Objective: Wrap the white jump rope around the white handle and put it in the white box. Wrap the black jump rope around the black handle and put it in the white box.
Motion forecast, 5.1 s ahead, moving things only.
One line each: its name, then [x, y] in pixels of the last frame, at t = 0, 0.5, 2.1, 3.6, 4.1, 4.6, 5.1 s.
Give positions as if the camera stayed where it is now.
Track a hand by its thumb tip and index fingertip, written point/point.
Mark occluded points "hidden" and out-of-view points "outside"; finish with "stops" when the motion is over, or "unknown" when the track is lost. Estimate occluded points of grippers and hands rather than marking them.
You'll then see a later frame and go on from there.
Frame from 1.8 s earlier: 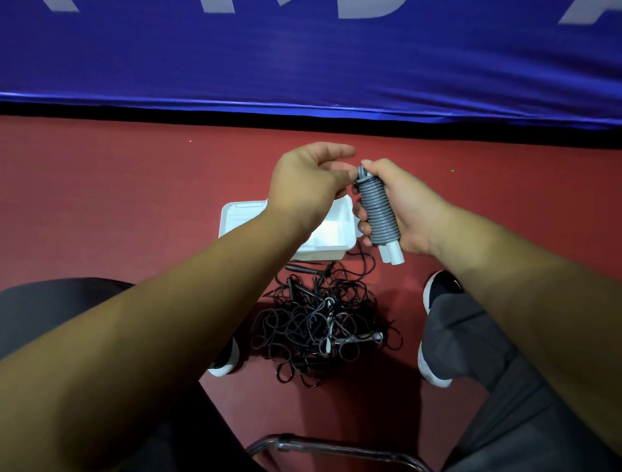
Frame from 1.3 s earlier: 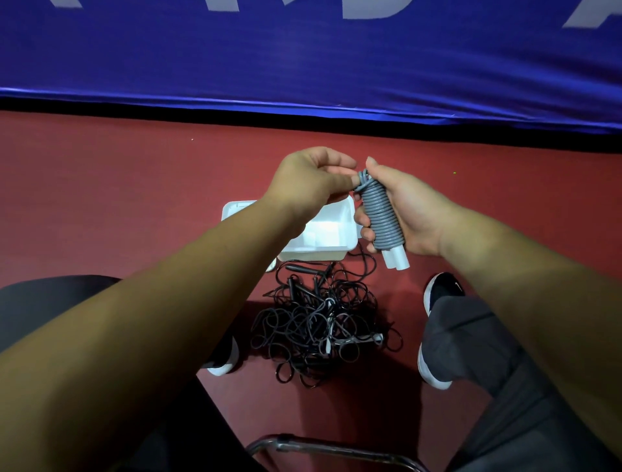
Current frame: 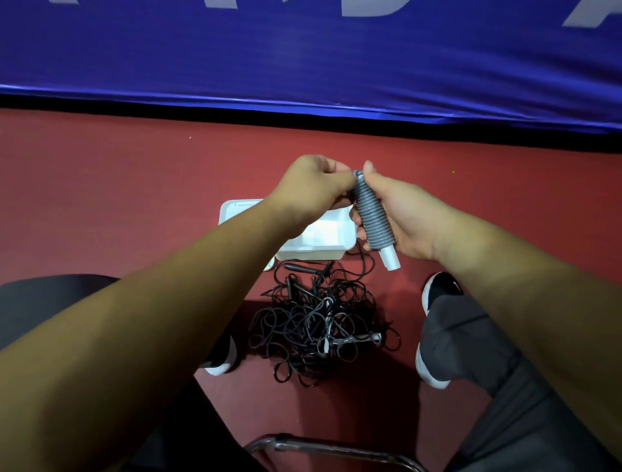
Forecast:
gray-white jump rope with white handles: [374, 219] [366, 187] [336, 202] [286, 230] stops
black jump rope with black handles: hidden hidden hidden hidden hidden [299, 276] [317, 268]
left hand: [348, 183]/[348, 187] [333, 181]/[331, 195] [295, 204]/[298, 210] [268, 257]/[266, 262] [289, 287]/[300, 272] [292, 270]/[304, 266] [282, 262]/[304, 246]
right hand: [360, 163]/[348, 195] [347, 189]/[350, 172] [327, 203]/[334, 204] [318, 229]/[306, 231] [323, 288]/[319, 297] [298, 286]/[300, 277] [310, 273]/[308, 269]

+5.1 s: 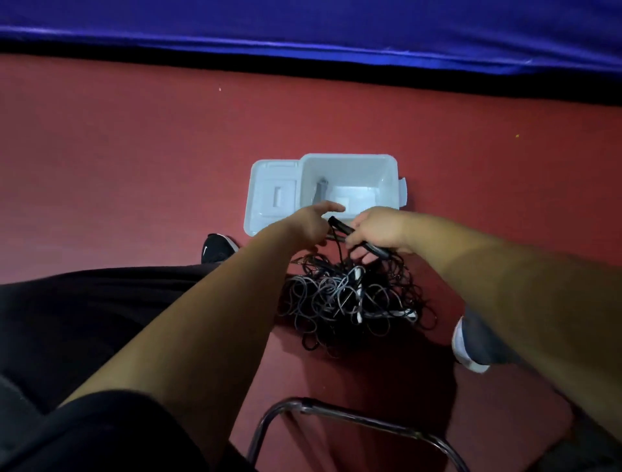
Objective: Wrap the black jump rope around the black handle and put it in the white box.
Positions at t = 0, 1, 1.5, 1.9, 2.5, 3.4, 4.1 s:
black jump rope with black handles: [358, 238] [478, 128] [508, 36] outside [498, 142] [570, 50] [457, 145]
left hand: [319, 229]/[344, 213] [391, 31]/[408, 51] [391, 115]/[421, 93] [432, 209]/[447, 205] [415, 72]/[422, 90] [414, 204]/[418, 220] [382, 45]/[392, 36]
right hand: [351, 243]/[348, 239] [427, 138]/[421, 135] outside/[442, 40] outside [462, 154]/[433, 146] [540, 13]/[515, 26] [405, 138]/[409, 138]

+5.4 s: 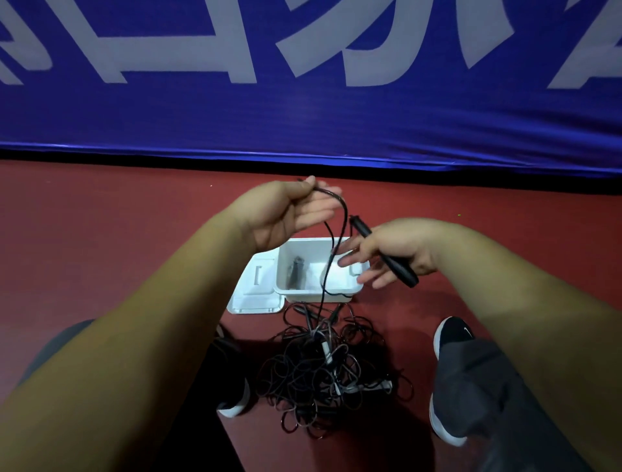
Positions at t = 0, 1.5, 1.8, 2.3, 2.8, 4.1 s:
black jump rope with black handles: [383, 252] [386, 249] [368, 246] [372, 255] [358, 242] [371, 243]
left hand: [315, 183]/[332, 191] [333, 238]/[334, 244] [323, 221]/[324, 231] [283, 181]/[292, 190] [290, 168]/[302, 174] [318, 200]/[332, 217]
right hand: [356, 259]/[341, 254] [361, 254]/[348, 255] [334, 241]/[337, 247] [370, 267]/[386, 272] [325, 238]/[324, 242] [336, 234]/[334, 243]

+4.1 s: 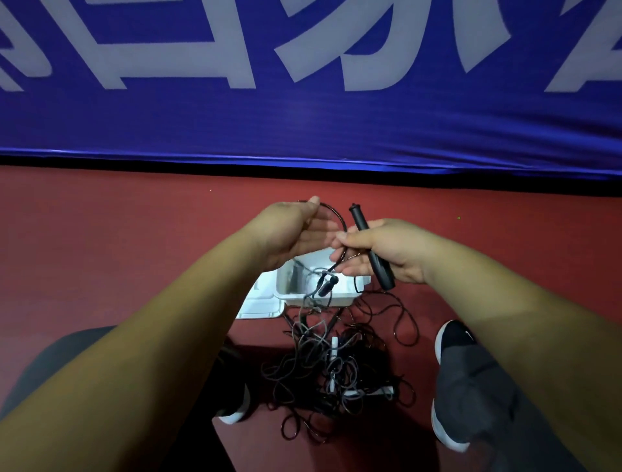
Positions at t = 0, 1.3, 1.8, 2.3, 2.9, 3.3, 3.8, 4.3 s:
black jump rope with black handles: [371, 247] [409, 219] [391, 219] [401, 208] [379, 252] [376, 262] [378, 264] [356, 265]
left hand: [317, 205]/[332, 222] [298, 312]/[302, 306] [346, 279]/[315, 290] [345, 264]/[341, 279] [343, 219]/[341, 228] [327, 206]/[326, 219] [314, 197]/[322, 205] [292, 200]/[299, 200]
right hand: [336, 239]/[334, 247] [393, 203]/[387, 198] [366, 207]/[364, 199] [391, 171]/[375, 179] [351, 248]/[349, 247] [357, 277]/[353, 276] [361, 273]/[356, 269] [331, 259]/[330, 264]

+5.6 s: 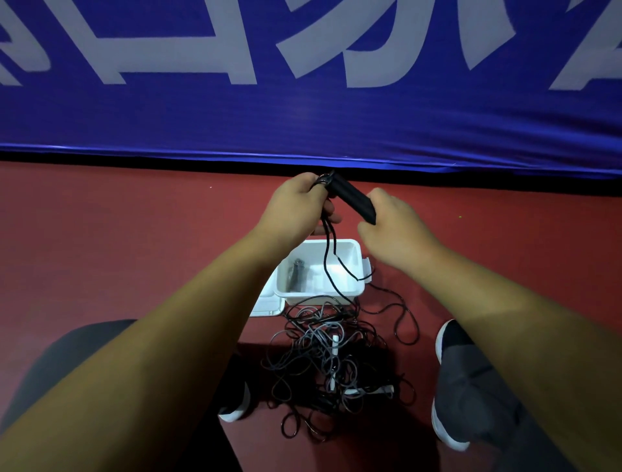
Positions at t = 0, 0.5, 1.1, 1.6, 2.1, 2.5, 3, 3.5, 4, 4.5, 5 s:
black jump rope with black handles: [358, 200] [413, 148] [411, 148] [395, 158] [426, 138] [456, 126] [465, 133] [491, 116] [496, 113] outside [503, 105]
left hand: [320, 188]/[332, 196] [339, 199]/[343, 206] [351, 191]/[356, 196] [379, 217]/[376, 237] [352, 277]/[389, 271] [373, 247]/[385, 249] [378, 257]/[389, 261] [355, 249]/[359, 252] [371, 98]/[390, 97] unknown
right hand: [366, 222]/[371, 217] [384, 169]/[400, 164] [382, 141]/[384, 151] [373, 184]/[363, 173] [391, 163]/[375, 151] [403, 138]/[401, 120] [418, 138]/[411, 126] [445, 124]/[434, 128] [438, 139]/[429, 145] outside [456, 166]/[413, 162]

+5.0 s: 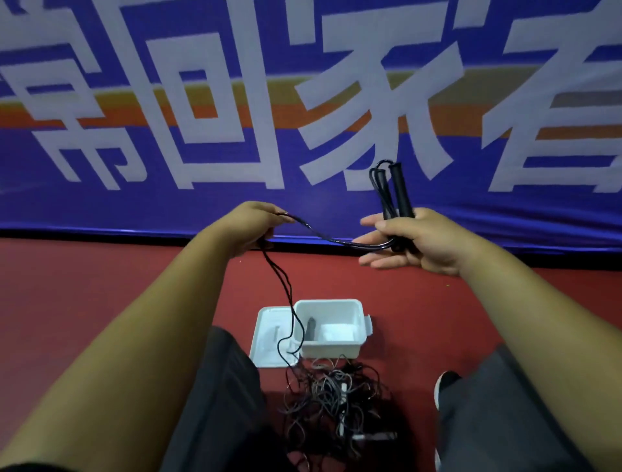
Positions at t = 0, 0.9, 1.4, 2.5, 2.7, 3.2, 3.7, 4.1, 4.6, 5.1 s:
black jump rope with black handles: [397, 206] [337, 310] [364, 265] [365, 252] [360, 254] [353, 268] [355, 267] [358, 266] [360, 266] [373, 261]
left hand: [280, 222]/[289, 227] [330, 246]/[332, 244] [313, 292]/[317, 295] [327, 282]/[323, 293] [339, 286]/[335, 287] [346, 248]/[340, 257] [344, 242]/[339, 255] [346, 241]/[342, 257] [348, 241]/[351, 263] [360, 258]/[364, 271]
right hand: [376, 227]/[365, 227] [355, 338]/[360, 334] [364, 286]/[360, 281] [363, 271]/[361, 265] [360, 271]/[356, 263] [354, 284]/[353, 269] [351, 289]/[350, 268] [360, 286]/[358, 280] [364, 283]/[363, 283] [374, 279]/[373, 280]

